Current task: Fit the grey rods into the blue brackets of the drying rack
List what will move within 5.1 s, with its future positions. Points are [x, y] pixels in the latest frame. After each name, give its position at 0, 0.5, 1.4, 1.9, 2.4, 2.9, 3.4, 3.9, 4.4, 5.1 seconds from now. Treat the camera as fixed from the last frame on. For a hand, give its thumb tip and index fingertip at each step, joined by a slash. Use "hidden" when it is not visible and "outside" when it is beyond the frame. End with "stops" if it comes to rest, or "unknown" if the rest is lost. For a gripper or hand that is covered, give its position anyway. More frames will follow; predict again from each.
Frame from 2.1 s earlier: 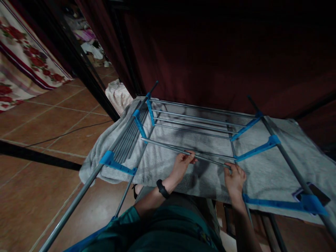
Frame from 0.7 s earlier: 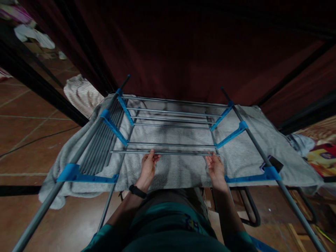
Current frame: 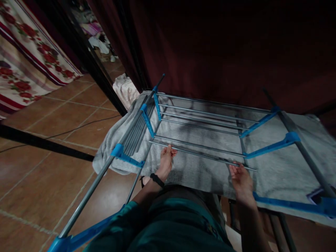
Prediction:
grey metal rod: [201, 155] [202, 155] [201, 154] [199, 146] [190, 141] [180, 135] [175, 135] [167, 130] [160, 125] [158, 117]
left hand: [171, 144]/[172, 149] [162, 141]/[164, 145] [162, 137]/[163, 140] [169, 128]/[170, 128] [169, 126]/[170, 126] [161, 121]/[163, 121] [169, 126]/[171, 126] [173, 130]/[174, 129] [174, 130]/[176, 129] [184, 137]/[184, 134]
right hand: [240, 165]/[240, 165] [241, 165]/[240, 166] [237, 166]/[238, 167] [235, 167]/[237, 165] [228, 165]/[231, 164] unknown

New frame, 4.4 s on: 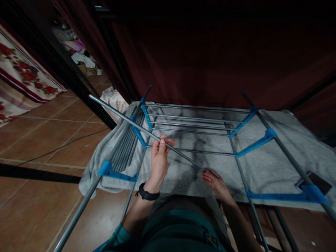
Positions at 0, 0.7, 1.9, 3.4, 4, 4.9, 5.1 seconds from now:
grey metal rod: [151, 135] [148, 127] [150, 103] [201, 85] [208, 146] [193, 150] [190, 153]
left hand: [164, 139]/[166, 138] [175, 145]/[174, 141] [188, 156]/[187, 153] [184, 160]/[186, 159] [172, 160]/[171, 161] [155, 153]/[154, 152] [151, 154]/[151, 153]
right hand: [206, 172]/[206, 170] [200, 174]/[200, 173] [191, 176]/[188, 173] [195, 170]/[193, 167] [211, 147]/[213, 140] [233, 144]/[232, 148] [233, 150]/[232, 153]

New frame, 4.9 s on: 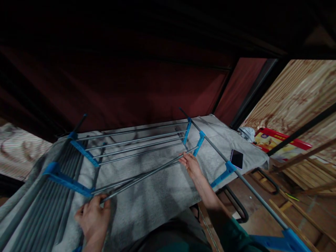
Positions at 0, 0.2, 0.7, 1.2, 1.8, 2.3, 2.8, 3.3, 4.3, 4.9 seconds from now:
grey metal rod: [153, 172] [152, 177] [154, 176] [153, 178] [158, 177] [163, 178] [170, 179] [165, 179] [148, 177] [153, 173]
left hand: [106, 199]/[106, 198] [102, 203]/[102, 202] [106, 202]/[106, 201] [105, 203]/[103, 203] [106, 204]/[106, 201] [126, 200]/[129, 196] [138, 200]/[142, 192] [137, 198]/[139, 195] [124, 200]/[123, 195] [131, 197]/[129, 194]
right hand: [183, 152]/[185, 156] [186, 157]/[187, 160] [187, 159]/[189, 161] [192, 156]/[194, 159] [194, 160]/[194, 160] unknown

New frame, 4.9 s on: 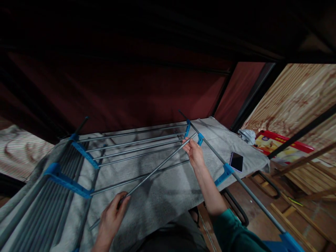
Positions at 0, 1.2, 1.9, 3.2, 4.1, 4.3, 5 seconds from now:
grey metal rod: [151, 174] [160, 166] [164, 160] [159, 129] [111, 147] [109, 156] [110, 167]
left hand: [129, 199]/[127, 196] [141, 191]/[141, 191] [147, 189]/[148, 188] [161, 194]/[161, 197] [154, 178]/[152, 167] [152, 181]/[152, 168] [155, 181]/[154, 174]
right hand: [190, 138]/[186, 139] [174, 150]/[173, 151] [168, 153]/[168, 152] [153, 175]/[153, 170] [163, 178]/[159, 174] [164, 178]/[161, 175] [166, 183]/[163, 179]

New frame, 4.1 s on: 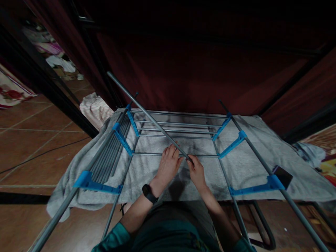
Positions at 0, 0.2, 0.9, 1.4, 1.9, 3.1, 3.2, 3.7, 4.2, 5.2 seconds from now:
grey metal rod: [152, 120] [150, 128] [148, 137] [156, 144] [174, 153] [176, 164] [176, 164] [180, 163] [181, 165] [182, 167]
left hand: [181, 158]/[181, 148] [179, 160]/[181, 149] [182, 161]/[182, 155] [183, 155]/[181, 155] [192, 158]/[190, 158] [140, 155]/[138, 159] [139, 156]/[138, 159] [146, 155]/[148, 161] [166, 168]/[171, 164] [166, 170]/[170, 167]
right hand: [189, 161]/[186, 156] [190, 162]/[187, 158] [190, 166]/[188, 163] [201, 168]/[200, 166] [218, 172]/[221, 172] [220, 171]/[220, 169] [220, 170]/[220, 169] [213, 168]/[213, 167] stops

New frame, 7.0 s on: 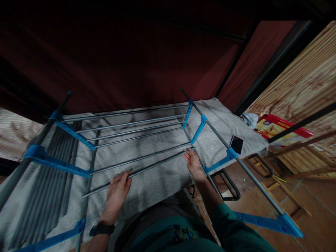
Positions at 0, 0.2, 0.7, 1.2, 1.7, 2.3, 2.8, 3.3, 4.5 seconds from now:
grey metal rod: [144, 169] [144, 169] [144, 169] [142, 171] [142, 170] [159, 162] [159, 165] stops
left hand: [130, 178]/[132, 174] [128, 179]/[130, 175] [129, 178]/[129, 176] [128, 180]/[128, 177] [122, 180]/[123, 177] [105, 181]/[103, 178] [99, 182]/[90, 185] [101, 179]/[99, 185] [107, 176]/[105, 184]
right hand: [189, 149]/[189, 151] [189, 149]/[190, 151] [190, 148]/[191, 152] [189, 150]/[190, 152] [190, 148]/[190, 149] [194, 151]/[194, 150] [194, 153]/[194, 153] [192, 156]/[193, 155] [191, 157]/[193, 157]

